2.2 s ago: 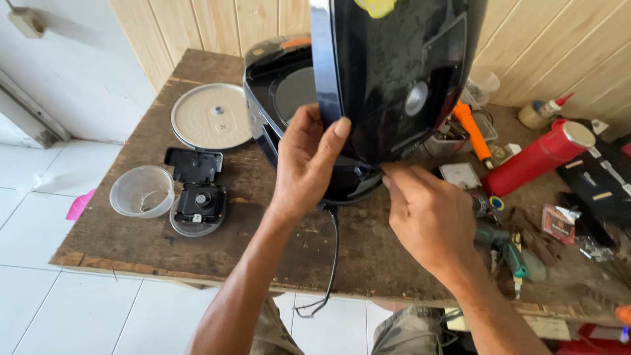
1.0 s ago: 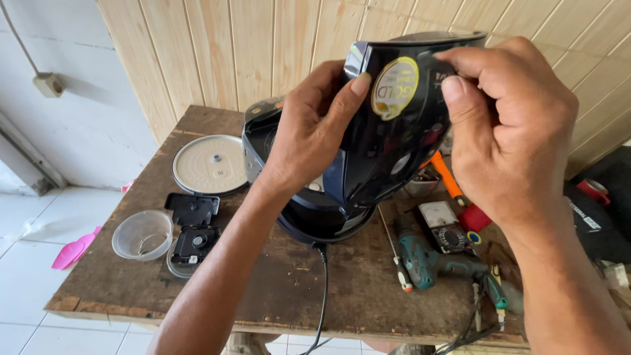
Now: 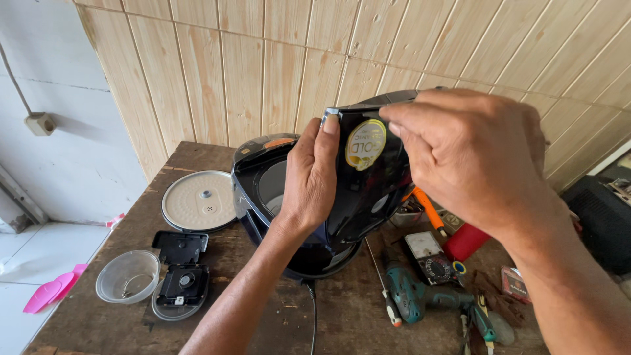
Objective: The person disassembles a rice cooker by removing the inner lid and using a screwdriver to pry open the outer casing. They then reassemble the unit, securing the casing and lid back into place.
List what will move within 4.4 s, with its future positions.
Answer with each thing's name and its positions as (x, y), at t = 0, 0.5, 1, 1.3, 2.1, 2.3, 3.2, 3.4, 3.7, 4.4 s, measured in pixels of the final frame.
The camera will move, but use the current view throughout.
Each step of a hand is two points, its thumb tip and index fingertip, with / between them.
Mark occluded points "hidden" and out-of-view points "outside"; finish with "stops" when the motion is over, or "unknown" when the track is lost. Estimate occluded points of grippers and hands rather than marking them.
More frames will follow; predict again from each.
black rice cooker: (343, 192) (347, 190) (345, 191) (342, 187) (341, 190) (338, 187) (336, 180) (348, 180) (346, 177) (356, 173)
metal pry tool: (417, 94) (474, 80) (543, 61) (519, 5) outside (358, 89) (413, 93) (403, 122) (395, 124) hidden
left hand: (329, 120)/(326, 153) (329, 122)/(326, 156) (326, 131)/(326, 160) (326, 132)/(324, 163) (326, 142)/(329, 172) (324, 144)/(322, 175) (335, 137)/(353, 116) (338, 138)/(356, 118) (332, 138)/(350, 117) (337, 134)/(352, 114)
right hand: (392, 118)/(381, 117) (407, 115)/(383, 115) (409, 110)/(417, 139) (394, 102)/(378, 129) (356, 138)/(390, 139) (318, 101)/(340, 120) (367, 117)/(365, 117) (399, 113)/(394, 109) (420, 122)/(408, 116) (432, 106)/(423, 116)

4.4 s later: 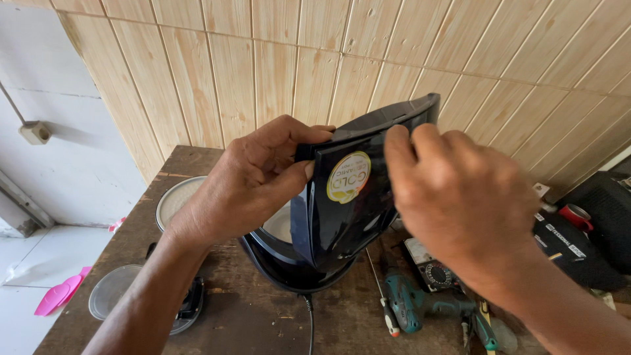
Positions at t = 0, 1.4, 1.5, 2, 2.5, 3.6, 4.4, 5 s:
black rice cooker: (333, 207) (332, 201) (331, 201) (314, 204) (313, 220) (303, 227) stops
metal pry tool: hidden (387, 142) (386, 142) (382, 188) (379, 234) (327, 250) (321, 238) (315, 240)
left hand: (311, 165)/(328, 141) (313, 181)/(352, 149) (312, 181)/(352, 148) (311, 171)/(348, 138) (309, 167)/(343, 137) (307, 164)/(340, 140) (297, 161)/(325, 137) (302, 166)/(325, 141)
right hand: (417, 128)/(408, 137) (349, 102)/(403, 105) (349, 102)/(395, 96) (362, 54)/(429, 98) (379, 244)/(375, 265) (328, 258)/(344, 291) (329, 248)/(351, 270) (329, 240)/(365, 262)

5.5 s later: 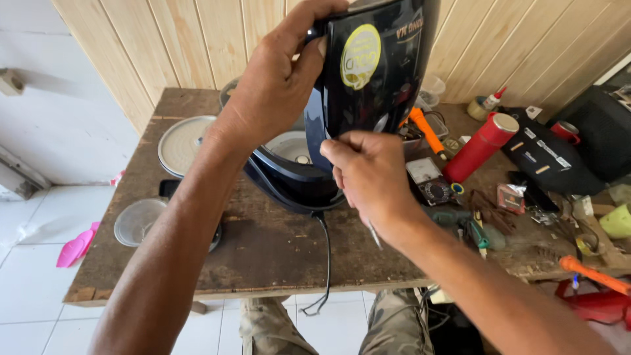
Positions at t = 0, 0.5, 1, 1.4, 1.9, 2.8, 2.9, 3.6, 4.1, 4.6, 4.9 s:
black rice cooker: (335, 104) (333, 105) (335, 102) (323, 106) (325, 111) (356, 100) (360, 101) (344, 106) (342, 107) (331, 105) (353, 122)
metal pry tool: (371, 227) (364, 240) (337, 131) (321, 131) (348, 172) (378, 218) (377, 222) (381, 221) (391, 192) (401, 150) (426, 149)
left hand: (321, 38)/(347, 9) (320, 49)/(346, 10) (324, 45)/(334, 3) (305, 41)/(304, 51) (306, 40)/(318, 23) (298, 33)/(301, 10) (297, 31)/(304, 12) (339, 152)/(327, 153) (335, 146)/(298, 118) (316, 134)/(255, 103) (306, 128)/(270, 99)
right hand: (323, 142)/(327, 168) (322, 147)/(322, 164) (344, 141)/(361, 152) (341, 147)/(349, 153) (321, 137)/(318, 154) (382, 225)/(370, 222) (380, 227)/(368, 223) (386, 226)/(378, 228) (389, 199)/(383, 210) (391, 97)/(390, 119) (408, 142)/(409, 158)

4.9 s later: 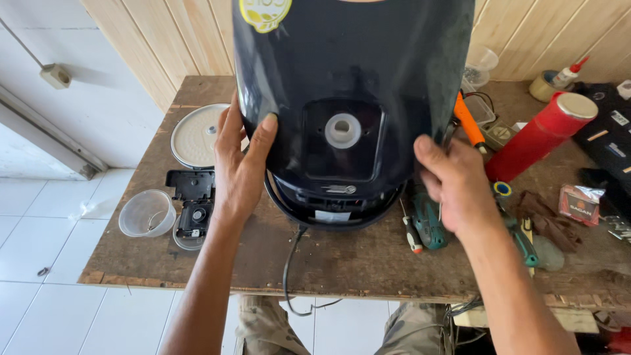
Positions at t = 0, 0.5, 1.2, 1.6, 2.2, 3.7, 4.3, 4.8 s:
black rice cooker: (343, 108) (348, 115) (343, 126) (342, 130) (343, 125) (342, 143) stops
metal pry tool: (444, 143) (454, 161) (439, 147) (437, 152) (470, 163) (404, 87) (404, 85) (386, 125)
left hand: (275, 118)/(238, 83) (278, 105)/(252, 77) (275, 112)/(264, 97) (290, 112)/(259, 76) (317, 117)/(228, 53) (325, 112)/(274, 85) (326, 114)/(284, 96) (327, 117)/(280, 89)
right hand: (419, 134)/(421, 153) (403, 150)/(436, 116) (407, 143)/(411, 132) (408, 145)/(412, 131) (439, 170)/(465, 128) (373, 100)/(368, 100) (374, 95)/(369, 99) (358, 116)/(356, 113)

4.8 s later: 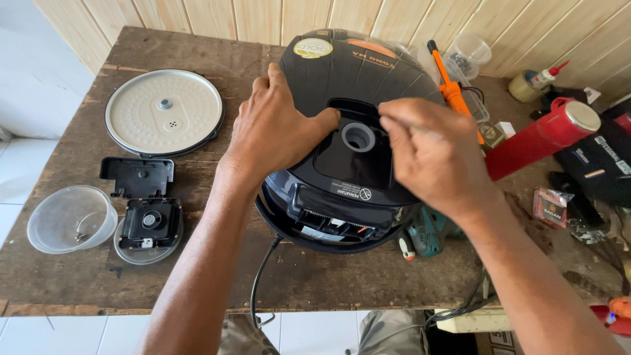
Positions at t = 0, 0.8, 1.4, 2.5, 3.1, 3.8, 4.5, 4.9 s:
black rice cooker: (353, 146) (351, 141) (357, 140) (357, 138) (361, 138) (361, 135) (367, 133) (363, 138)
metal pry tool: (422, 130) (404, 177) (433, 51) (427, 31) (417, 35) (431, 32) (478, 77) (469, 93)
left hand: (339, 109)/(270, 62) (336, 111)/(275, 62) (341, 112)/(275, 64) (346, 112)/(360, 96) (357, 117)/(359, 119) (360, 123)/(365, 110) (362, 111)/(371, 101) (363, 126)/(364, 84)
right hand: (386, 114)/(382, 110) (385, 126)/(378, 125) (390, 92)/(386, 94) (389, 81)/(387, 82) (385, 88)/(384, 93) (398, 62)/(399, 65) (427, 86)/(417, 88) (416, 107)/(409, 108)

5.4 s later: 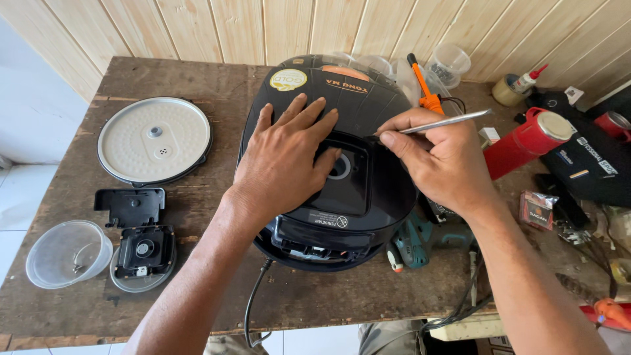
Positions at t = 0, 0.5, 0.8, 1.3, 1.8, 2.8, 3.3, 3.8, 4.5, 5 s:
metal pry tool: (432, 125) (425, 132) (427, 133) (431, 134) (427, 132) (397, 78) (356, 166) (327, 151) (387, 105) (359, 143)
left hand: (335, 152)/(334, 112) (332, 149)/(334, 114) (312, 148)/(334, 113) (314, 145)/(334, 114) (314, 145)/(334, 114) (317, 149)/(333, 115) (323, 154)/(345, 132) (321, 144)/(335, 122) (311, 133)/(317, 104) (315, 140)/(295, 100)
right hand: (383, 135)/(379, 138) (378, 139)/(375, 138) (379, 140)/(375, 139) (382, 139)/(377, 138) (379, 139)/(375, 138) (365, 123)/(372, 135) (364, 150)/(361, 156) (356, 157)/(356, 157) (366, 128)/(363, 131) (366, 141)/(361, 153)

